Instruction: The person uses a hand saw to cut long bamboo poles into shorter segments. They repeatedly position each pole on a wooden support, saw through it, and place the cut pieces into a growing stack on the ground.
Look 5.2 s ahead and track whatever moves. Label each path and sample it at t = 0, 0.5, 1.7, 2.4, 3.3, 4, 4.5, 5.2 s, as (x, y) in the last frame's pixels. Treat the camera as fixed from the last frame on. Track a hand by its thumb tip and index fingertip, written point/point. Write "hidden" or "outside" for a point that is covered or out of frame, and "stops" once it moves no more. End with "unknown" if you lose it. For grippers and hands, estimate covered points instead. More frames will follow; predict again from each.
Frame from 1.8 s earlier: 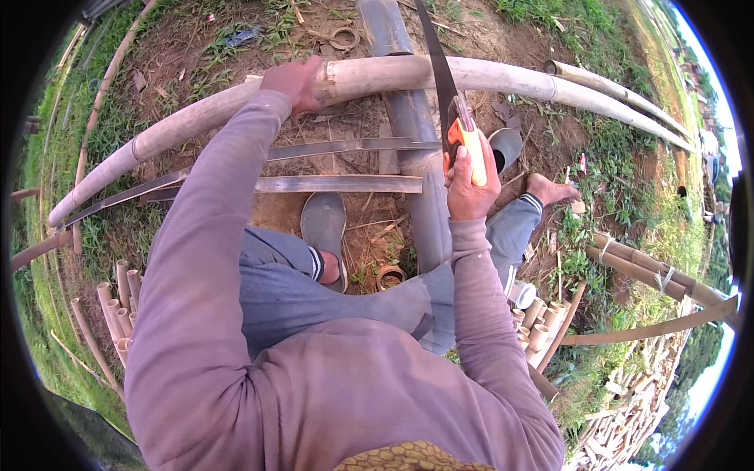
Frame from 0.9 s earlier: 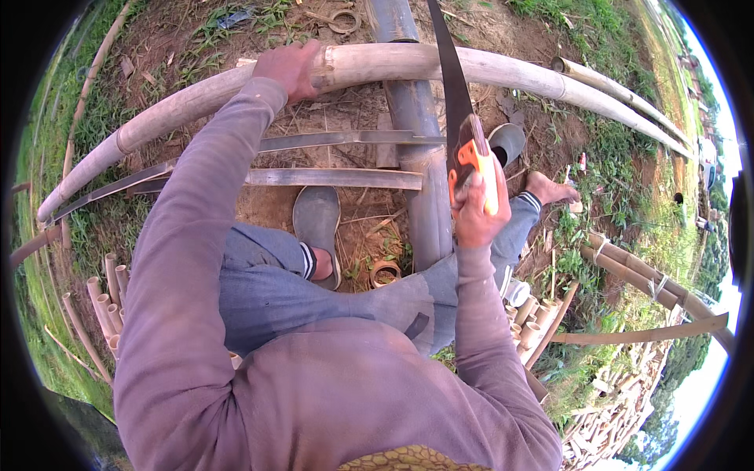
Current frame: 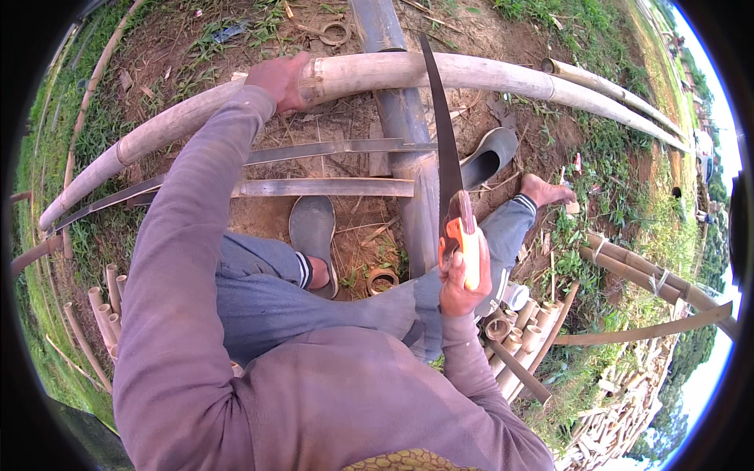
hand saw with orange handle: (451, 183) (451, 124) (454, 175) (455, 190) (463, 148) (459, 162) (443, 95) (454, 128)
thick bamboo pole segment: (188, 114) (192, 114) (194, 112) (204, 121) (214, 115) (211, 118) (197, 125) (201, 121)
long pale bamboo pole: (560, 91) (562, 91) (558, 91) (568, 106) (570, 107) (546, 99) (567, 96) (562, 96)
left hand: (312, 105)/(299, 69) (312, 104)/(302, 66) (310, 102)/(304, 66) (352, 109)/(356, 69) (368, 109)/(369, 71) (366, 105)/(367, 74) (362, 108)/(361, 70) (359, 105)/(363, 69)
right hand: (456, 241)/(471, 219) (467, 174)/(478, 155) (463, 232)/(479, 208) (463, 272)/(478, 248) (472, 205)/(490, 187) (474, 236)/(481, 226) (454, 152)/(457, 154) (469, 193)/(466, 203)

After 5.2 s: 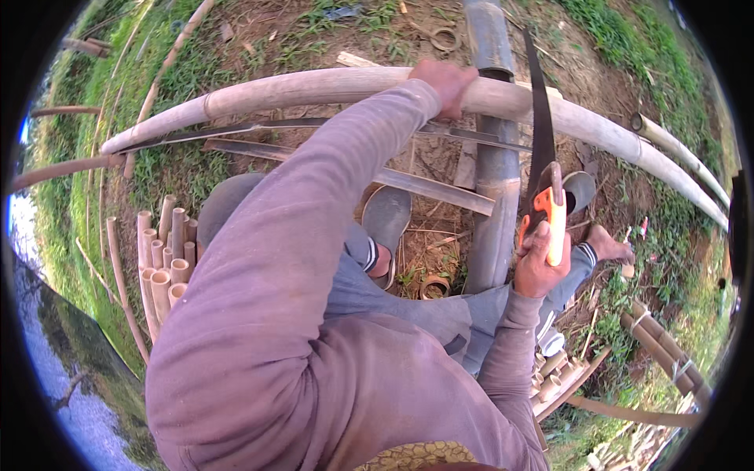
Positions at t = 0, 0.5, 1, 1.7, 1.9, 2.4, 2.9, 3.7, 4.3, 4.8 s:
hand saw with orange handle: (543, 159) (548, 129) (550, 114) (537, 196) (535, 201) (530, 233) (526, 231) (541, 118) (538, 152) (535, 147)
right hand: (543, 224)/(536, 234) (550, 182)/(547, 191) (561, 151)/(556, 159) (535, 260)/(530, 266) (526, 264)/(526, 269) (518, 307)/(521, 302) (515, 297)/(515, 299) (548, 159)/(539, 166) (533, 202)/(534, 206) (527, 199)/(529, 205)

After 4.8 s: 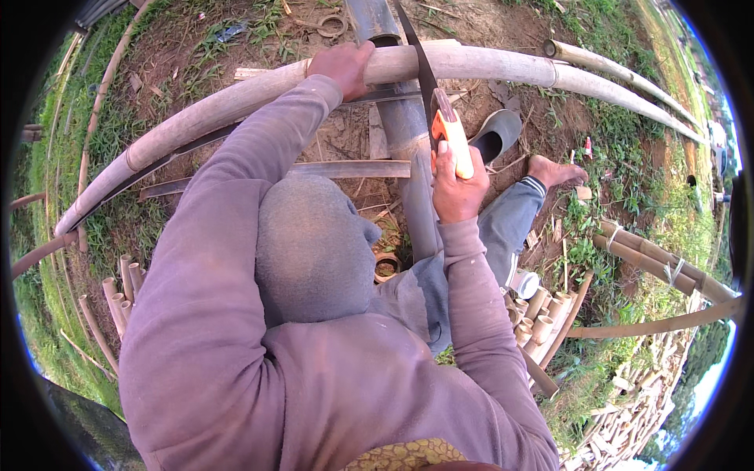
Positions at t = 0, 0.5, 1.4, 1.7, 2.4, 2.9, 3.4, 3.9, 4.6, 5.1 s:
hand saw with orange handle: (431, 94) (432, 100) (429, 103) (435, 71) (427, 76) (427, 74) (426, 64) (425, 57) (430, 75) (434, 74)
long thin bamboo strip: (212, 138) (212, 138) (212, 138) (212, 138) (212, 138) (196, 143) (196, 154) (197, 180) (267, 172) (267, 172)
left hand: (365, 86)/(364, 55) (363, 83)/(361, 53) (359, 84)/(361, 51) (370, 83)/(371, 51) (364, 90)/(364, 58) (367, 115)/(368, 110) (343, 122)/(345, 110) (299, 174)/(296, 163) (344, 90)/(338, 55) (347, 92)/(346, 54)
right hand: (438, 148)/(444, 153) (443, 155)/(445, 161) (435, 152)/(441, 155) (437, 105)/(443, 112) (432, 125)/(434, 127) (450, 117)/(447, 128) (459, 86)/(454, 97) (444, 83)/(443, 95) (443, 117)/(445, 119) (436, 113)/(444, 120)

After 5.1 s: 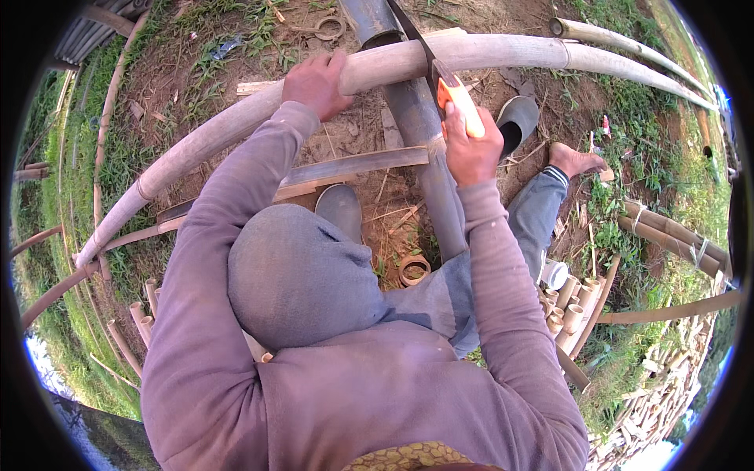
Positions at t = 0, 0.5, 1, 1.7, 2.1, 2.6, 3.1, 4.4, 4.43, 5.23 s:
hand saw with orange handle: (436, 68) (431, 58) (430, 67) (444, 128) (446, 150) (451, 178) (436, 111) (436, 85) (438, 102) (447, 125)
thick bamboo pole segment: (218, 132) (216, 134) (219, 139) (216, 120) (211, 129) (216, 134) (216, 134) (285, 108) (280, 109) (351, 71)
long pale bamboo pole: (575, 57) (575, 57) (575, 57) (575, 57) (575, 57) (575, 57) (575, 57) (523, 52) (511, 46) (492, 54)
left hand: (349, 97)/(341, 59) (346, 96)/(339, 56) (354, 107)/(348, 68) (356, 79)/(352, 40) (355, 89)/(354, 47) (355, 100)/(355, 56) (358, 92)/(359, 48) (359, 92)/(364, 47) (356, 89)/(361, 47) (356, 98)/(357, 50)
right hand: (444, 110)/(454, 115) (440, 91)/(446, 99) (440, 116)/(444, 116) (455, 195)/(464, 194) (454, 213)/(464, 205) (460, 239)/(468, 230) (435, 168)/(449, 170) (440, 166)/(453, 160) (443, 184)/(455, 177) (444, 185)/(458, 178)

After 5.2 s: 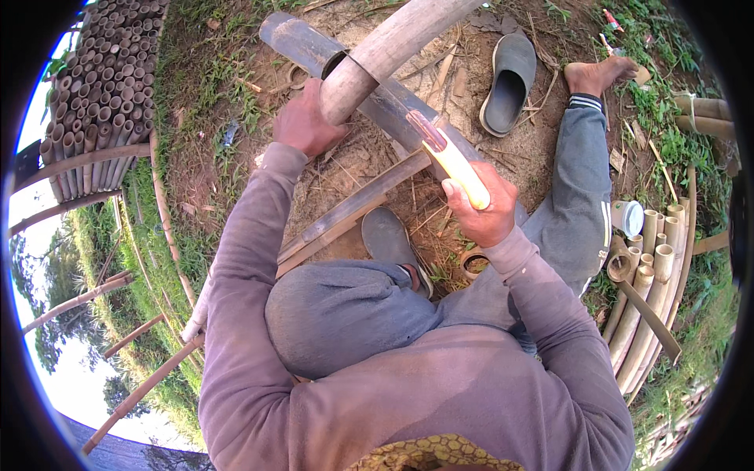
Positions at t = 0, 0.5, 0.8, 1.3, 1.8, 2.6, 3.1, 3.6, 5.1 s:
hand saw with orange handle: (417, 120) (431, 117) (538, 45) (478, 112) (422, 96) (425, 99) (408, 86) (413, 93) (456, 60)
thick bamboo pole segment: (336, 100) (251, 211) (249, 210) (236, 215) (224, 222) (240, 193) (239, 192) (238, 194) (248, 185)
long pale bamboo pole: (418, 21) outside outside outside outside outside outside outside outside
left hand: (344, 127)/(321, 84) (352, 128)/(331, 86) (350, 128)/(328, 84) (343, 118)/(317, 86) (326, 114)/(315, 83) (347, 51)/(318, 61) (345, 49)/(315, 63) (348, 77)/(318, 66) (263, 197)/(266, 218)
right hand: (441, 183)/(455, 168) (444, 185)/(464, 168) (505, 250)/(555, 159) (510, 198)/(520, 187) (454, 157)/(467, 144) (451, 162)/(463, 151) (443, 138)/(451, 134) (444, 148)/(454, 143) (445, 114)/(462, 93)

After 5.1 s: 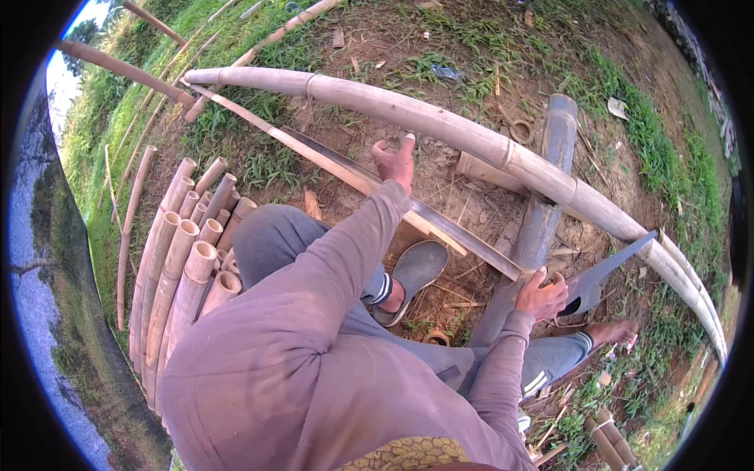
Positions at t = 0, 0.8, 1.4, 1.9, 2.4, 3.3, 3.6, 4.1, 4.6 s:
hand saw with orange handle: (591, 278) (499, 349) (499, 349) (499, 349) (499, 349) (588, 284) (607, 327) (586, 312) (580, 317)
thick bamboo pole segment: (406, 112) (361, 127) (301, 147) (194, 278) (176, 324) hidden hidden hidden hidden
long pale bamboo pole: (662, 259) (662, 259) (662, 259) (662, 259) (662, 259) (662, 259) (662, 259) (674, 282) (678, 343)
left hand: (404, 134)/(374, 138) (329, 127)/(385, 124) (259, 183)/(287, 162) (131, 355)/(139, 345) (130, 316)/(139, 318) (199, 148)/(193, 134) (494, 159)/(521, 133) (567, 208)/(591, 178) (440, 203)/(470, 179)
right hand: (538, 270)/(556, 275) (678, 327)/(683, 299) (691, 305)/(688, 292) (354, 88)/(362, 74) (378, 199)/(389, 165) (535, 273)/(537, 279) (548, 295)/(547, 301) (532, 285)/(530, 297) (564, 310)/(556, 317)

